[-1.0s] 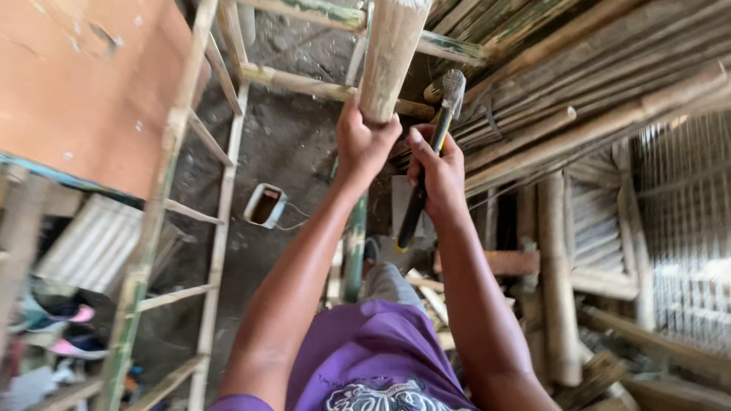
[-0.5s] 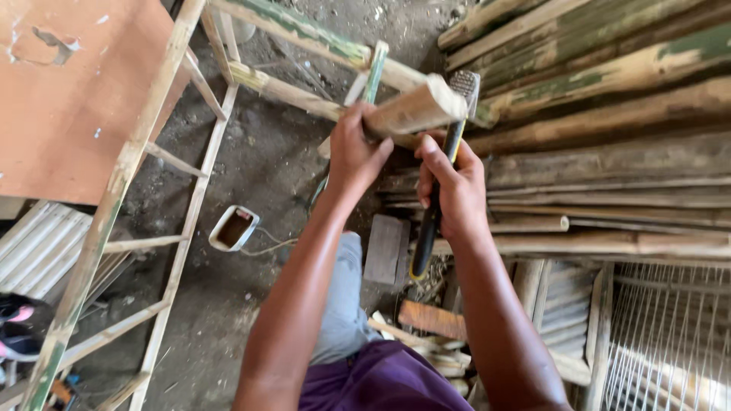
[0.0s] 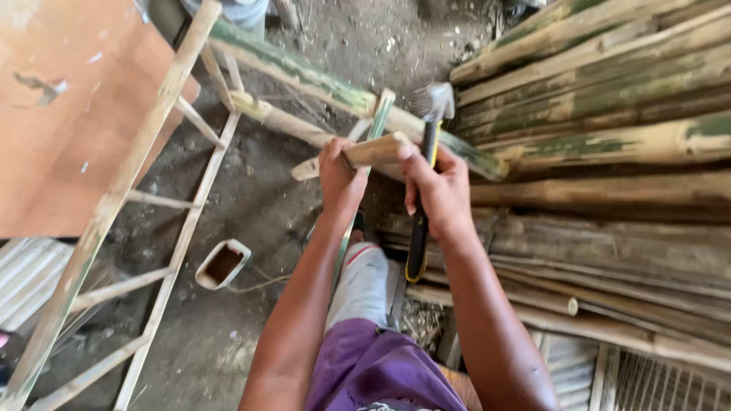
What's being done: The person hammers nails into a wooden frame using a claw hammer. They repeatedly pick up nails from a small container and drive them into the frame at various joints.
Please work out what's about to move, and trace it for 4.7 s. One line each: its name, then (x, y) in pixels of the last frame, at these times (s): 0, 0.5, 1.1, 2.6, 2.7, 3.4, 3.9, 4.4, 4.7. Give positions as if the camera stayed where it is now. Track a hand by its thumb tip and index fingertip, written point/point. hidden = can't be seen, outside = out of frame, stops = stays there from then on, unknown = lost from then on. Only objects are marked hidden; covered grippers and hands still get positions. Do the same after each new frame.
claw hammer with yellow and black handle: (425, 180) outside outside (372, 102) (372, 103) (371, 107) (373, 106) (376, 107) (369, 111)
pale bamboo stick: (363, 154) (340, 68) (318, 86) hidden hidden hidden hidden hidden hidden
left hand: (359, 156)/(353, 143) (359, 8)/outside (323, 43)/(300, 37) (382, 114)/(366, 118) (382, 114)/(366, 119) (363, 141)/(360, 138) (352, 135)/(351, 129) (353, 133)/(351, 127) (348, 129)/(347, 124)
right hand: (405, 148)/(401, 157) outside (294, 12)/(299, 16) (362, 113)/(365, 109) (362, 113)/(364, 110) (364, 118)/(364, 117) stops

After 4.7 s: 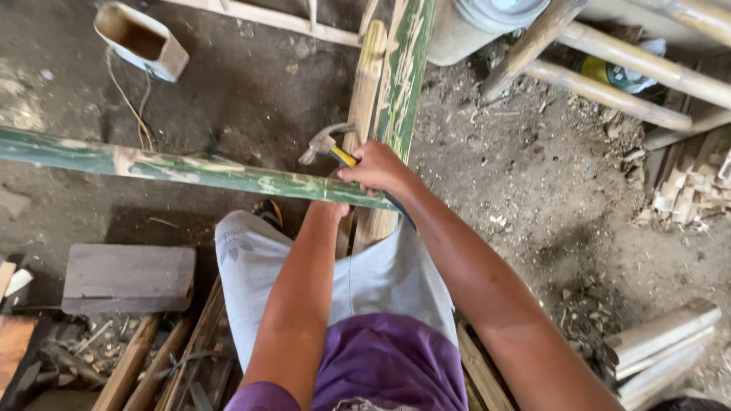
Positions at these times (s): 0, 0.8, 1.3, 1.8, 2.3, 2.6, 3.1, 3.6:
claw hammer with yellow and black handle: (362, 174) (374, 162) (264, 98) (202, 46) (229, 60) (251, 63) (262, 73) (263, 65)
white plastic nail container with string: (140, 41) (140, 41) (140, 41) (138, 35) (186, 71) (244, 101) (261, 116) (251, 104)
left hand: (347, 165)/(356, 164) (341, 187)/(343, 192) (194, 99)/(198, 110) (179, 66)/(172, 61) (223, 84)/(223, 86) (250, 95)/(243, 91) (266, 111)/(268, 116) (254, 95)/(254, 96)
right hand: (343, 174)/(351, 173) (350, 154)/(359, 154) (225, 86)/(239, 94) (183, 35)/(184, 34) (216, 56)/(220, 56) (241, 56)/(244, 55) (253, 65)/(258, 65) (251, 57)/(253, 57)

